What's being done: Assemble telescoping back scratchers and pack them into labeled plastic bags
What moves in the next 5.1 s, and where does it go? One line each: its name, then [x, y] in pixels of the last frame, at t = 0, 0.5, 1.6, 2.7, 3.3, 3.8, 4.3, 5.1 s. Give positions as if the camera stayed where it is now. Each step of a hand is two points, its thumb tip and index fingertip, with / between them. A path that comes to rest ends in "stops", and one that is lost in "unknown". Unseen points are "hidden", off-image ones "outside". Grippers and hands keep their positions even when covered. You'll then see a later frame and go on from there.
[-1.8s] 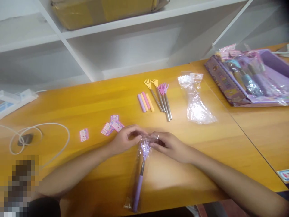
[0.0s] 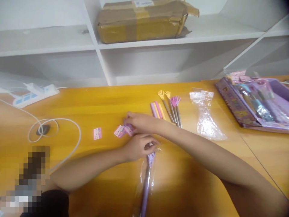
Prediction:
purple back scratcher in clear plastic bag: [147, 182] [147, 181] [151, 174] [151, 175] [154, 178] stops
pink label card: [129, 129] [161, 120] [159, 131] [155, 137] [156, 140] [156, 141] [156, 141] [157, 139]
left hand: [155, 146]/[159, 145] [152, 140]/[159, 142] [148, 129]/[156, 131] [146, 128]/[160, 131] [148, 129]/[162, 131] [148, 130]/[161, 131] [150, 131]/[163, 133] [157, 144]/[157, 135]
right hand: [134, 131]/[126, 126] [157, 119]/[157, 117] [164, 134]/[170, 135] [163, 138]/[158, 136] [160, 142]/[155, 137] [160, 143]/[153, 137] [159, 140]/[160, 127] [163, 137]/[162, 136]

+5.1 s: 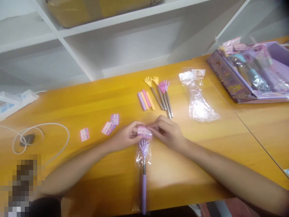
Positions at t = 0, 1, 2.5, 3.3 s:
left hand: [145, 137]/[146, 127] [143, 134]/[142, 131] [145, 140]/[132, 141] [143, 138]/[129, 136]
right hand: [150, 129]/[148, 128] [150, 141]/[147, 137] [144, 138]/[149, 138] [145, 139]/[150, 141]

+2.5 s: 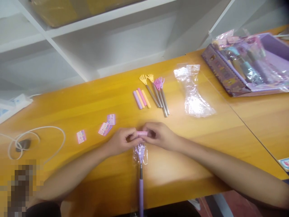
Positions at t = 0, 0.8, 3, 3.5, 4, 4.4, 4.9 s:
purple back scratcher in clear plastic bag: [141, 175] [142, 174] [261, 59] [273, 57] stops
yellow-claw telescoping back scratcher: [150, 92] [150, 92] [150, 92] [150, 92] [153, 89] [122, 122] [123, 125]
left hand: [141, 140]/[128, 141] [139, 137]/[125, 136] [135, 133]/[139, 138] [136, 137]/[139, 143] [137, 137]/[140, 140] [127, 121]/[129, 127] [126, 121]/[129, 130]
right hand: [140, 137]/[146, 137] [142, 138]/[146, 140] [276, 54]/[275, 55] [153, 101]/[156, 101] [154, 99]/[156, 102] [139, 118]/[141, 122] [149, 105]/[152, 107]

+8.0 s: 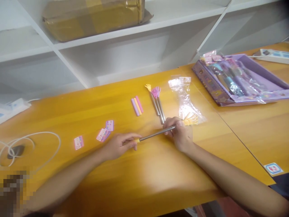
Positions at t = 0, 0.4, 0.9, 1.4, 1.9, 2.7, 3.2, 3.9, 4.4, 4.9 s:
yellow-claw telescoping back scratcher: [166, 130] [157, 124] [160, 124] [156, 126] [154, 128] [151, 125] [145, 134] [141, 141] [140, 143] [140, 140]
yellow handle sleeve: [131, 143] [127, 137] [126, 135] [123, 135] [121, 136] [119, 134] [121, 138] [124, 143] [125, 145] [124, 141]
left hand: [136, 142]/[141, 138] [133, 136]/[137, 132] [132, 135]/[135, 131] [117, 130]/[122, 132] [111, 134]/[115, 135] [107, 133]/[112, 133] unknown
right hand: [179, 121]/[168, 131] [180, 108]/[173, 114] [178, 116]/[180, 113] [171, 117]/[169, 119] [167, 117]/[165, 119] [157, 125]/[167, 121] [154, 132]/[157, 129] [148, 141]/[155, 139] [147, 142]/[154, 141] [146, 141]/[153, 139]

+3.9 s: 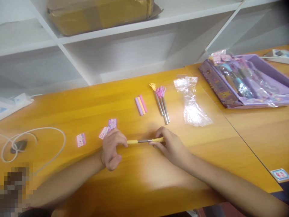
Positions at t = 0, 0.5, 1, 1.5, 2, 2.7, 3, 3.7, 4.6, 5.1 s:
yellow-claw telescoping back scratcher: [144, 141] [144, 143] [144, 140] [142, 135] [144, 140] [144, 131] [153, 98] [146, 95] [149, 96] [141, 134]
yellow handle sleeve: [127, 142] [128, 144] [128, 140] [127, 138] [110, 128] [80, 110] [65, 100] hidden [52, 99] [109, 131]
left hand: [121, 155]/[126, 147] [122, 160]/[124, 149] [127, 140]/[129, 137] [135, 136]/[133, 137] [139, 142]/[138, 139] [132, 132]/[130, 133] [85, 99]/[87, 100] [78, 96]/[74, 94] [75, 98]/[74, 98] [131, 132]/[130, 132]
right hand: [152, 140]/[159, 139] [150, 142]/[157, 141] [150, 141]/[156, 139] [155, 135]/[154, 130] [153, 140]/[151, 138] [163, 131]/[156, 130] [227, 96]/[219, 95] [219, 97]/[213, 96] [227, 94]/[220, 98] [160, 135]/[148, 133]

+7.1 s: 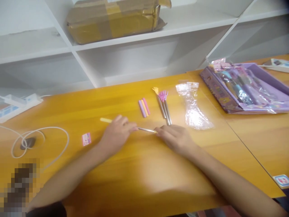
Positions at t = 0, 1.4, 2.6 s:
yellow-claw telescoping back scratcher: [145, 130] [150, 100] [144, 143]
yellow handle sleeve: [114, 122] [65, 97] [121, 136]
left hand: [135, 127]/[133, 128] [93, 98]/[90, 100] [144, 141]/[140, 144]
right hand: [162, 133]/[157, 131] [214, 103]/[210, 104] [152, 143]/[148, 141]

